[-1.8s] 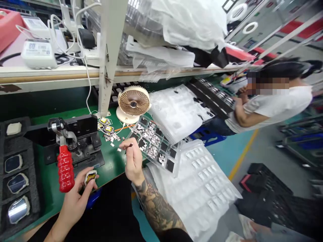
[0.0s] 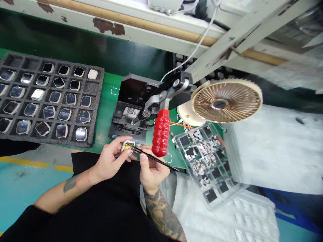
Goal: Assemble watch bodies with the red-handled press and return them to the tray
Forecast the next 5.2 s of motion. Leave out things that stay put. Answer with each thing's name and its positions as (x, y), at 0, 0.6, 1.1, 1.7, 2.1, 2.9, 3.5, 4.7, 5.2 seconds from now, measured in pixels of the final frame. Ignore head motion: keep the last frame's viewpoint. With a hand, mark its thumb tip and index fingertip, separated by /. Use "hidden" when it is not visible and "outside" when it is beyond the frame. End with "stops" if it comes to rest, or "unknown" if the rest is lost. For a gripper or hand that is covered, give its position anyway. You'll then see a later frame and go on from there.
black tweezers: (153, 158) (150, 153) (151, 150) (237, 156) (194, 86) (147, 142) stops
white gasket ring: (168, 159) (168, 159) (168, 159) (168, 159) (168, 159) (166, 158) (167, 94) hidden hidden
left hand: (132, 151)/(132, 139) (131, 152)/(133, 139) (124, 140)/(131, 138) (133, 148)/(133, 142) (134, 149)/(133, 141) (130, 150)/(131, 141) (131, 149)/(131, 139) (129, 148)/(128, 143) (130, 148)/(128, 144)
right hand: (141, 154)/(143, 151) (139, 150)/(139, 147) (139, 148)/(138, 147) (226, 157)/(217, 156) (192, 82)/(186, 79) (169, 169)/(171, 160) (177, 106)/(168, 103) (196, 135)/(195, 131) (196, 134)/(194, 131)

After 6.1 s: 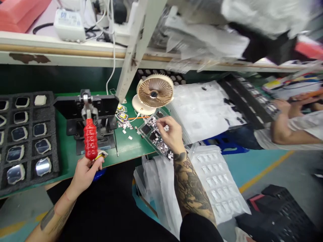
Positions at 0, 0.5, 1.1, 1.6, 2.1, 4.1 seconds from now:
watch body with yellow battery: (101, 155) (98, 158) (98, 160) (125, 158) (135, 166) (84, 156)
red press handle: (91, 140) (91, 140) (91, 140) hidden hidden (109, 135)
white watch back cover: hidden hidden hidden hidden (217, 213) (91, 155)
left hand: (102, 157)/(104, 153) (103, 159)/(106, 158) (103, 157)/(104, 164) (121, 158)/(112, 153) (128, 165)/(124, 153) (92, 160)/(93, 147)
right hand: (158, 123)/(156, 124) (109, 153)/(104, 153) (103, 167)/(100, 153) (156, 171)/(166, 163) (217, 217)/(215, 212) (104, 146)/(106, 125)

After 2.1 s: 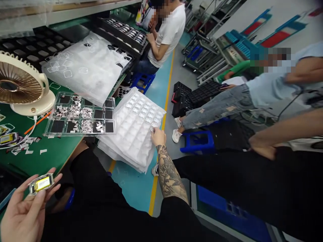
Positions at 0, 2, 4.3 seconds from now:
watch body with yellow battery: (42, 184) outside outside
white watch back cover: (153, 130) outside hidden
left hand: (46, 184)/(40, 175) outside outside
right hand: (154, 132)/(152, 130) outside unknown

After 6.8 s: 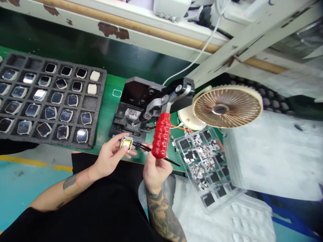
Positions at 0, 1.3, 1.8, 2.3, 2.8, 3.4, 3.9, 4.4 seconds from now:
watch body with yellow battery: (126, 143) (132, 144) (134, 144) (133, 147) (127, 150) (136, 154) (151, 160) (145, 159)
black tweezers: (157, 154) (154, 144) stops
left hand: (130, 147)/(130, 135) (134, 148)/(134, 142) (134, 148)/(136, 141) (136, 150)/(136, 147) (130, 152)/(130, 152) (141, 157)/(136, 155) (154, 166)/(152, 152) (149, 166)/(145, 150)
right hand: (148, 152)/(148, 147) (180, 153)/(179, 146) (198, 159)/(196, 158) (160, 153)/(158, 149) (132, 148)/(130, 147) (142, 173)/(157, 159) outside outside

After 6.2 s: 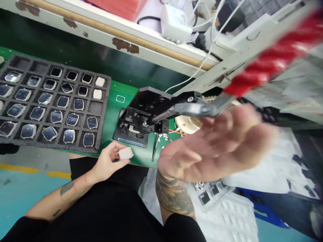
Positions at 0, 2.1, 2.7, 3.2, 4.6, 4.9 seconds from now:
watch body with yellow battery: (126, 153) (97, 108) stops
watch body with yellow battery: (92, 122) (92, 122) (94, 123) (106, 143) (136, 148) (137, 147)
black tweezers: (154, 148) (154, 148) (154, 148) hidden (155, 157) (155, 150)
red press handle: (275, 57) (206, 150) (211, 61) (177, 124) (164, 137) (164, 137)
left hand: (130, 162)/(126, 152) (96, 122)/(90, 120) (96, 126)/(92, 120) (107, 143)/(109, 133) (139, 150)/(137, 141) (139, 150)/(139, 143)
right hand: (183, 158)/(214, 130) (172, 139)/(188, 132) (240, 98)/(240, 75) (154, 139)/(161, 135) (145, 153)/(143, 150) (146, 151)/(143, 149)

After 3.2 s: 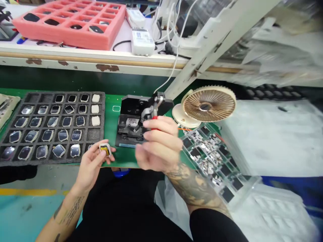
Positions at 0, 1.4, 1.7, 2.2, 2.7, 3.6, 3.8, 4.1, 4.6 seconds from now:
watch body with yellow battery: (105, 150) (138, 150) (137, 150) (136, 148) (142, 151) (145, 153) (144, 153) stops
black tweezers: hidden (157, 157) (157, 151) (166, 153) (180, 109) (158, 150) stops
red press handle: (154, 121) (154, 135) stops
left hand: (107, 150)/(109, 141) (140, 153)/(138, 145) (140, 153)/(140, 146) (137, 149)/(136, 142) (138, 151)/(135, 143) (140, 154)/(138, 149) (139, 154)/(137, 149) (138, 152)/(135, 147) (139, 154)/(134, 149)
right hand: (135, 137)/(141, 132) (146, 155)/(144, 152) (147, 153)/(145, 151) (162, 152)/(159, 152) (177, 108)/(173, 104) (204, 159)/(197, 156) (203, 157)/(198, 158) (200, 155)/(196, 157) (206, 154)/(200, 155)

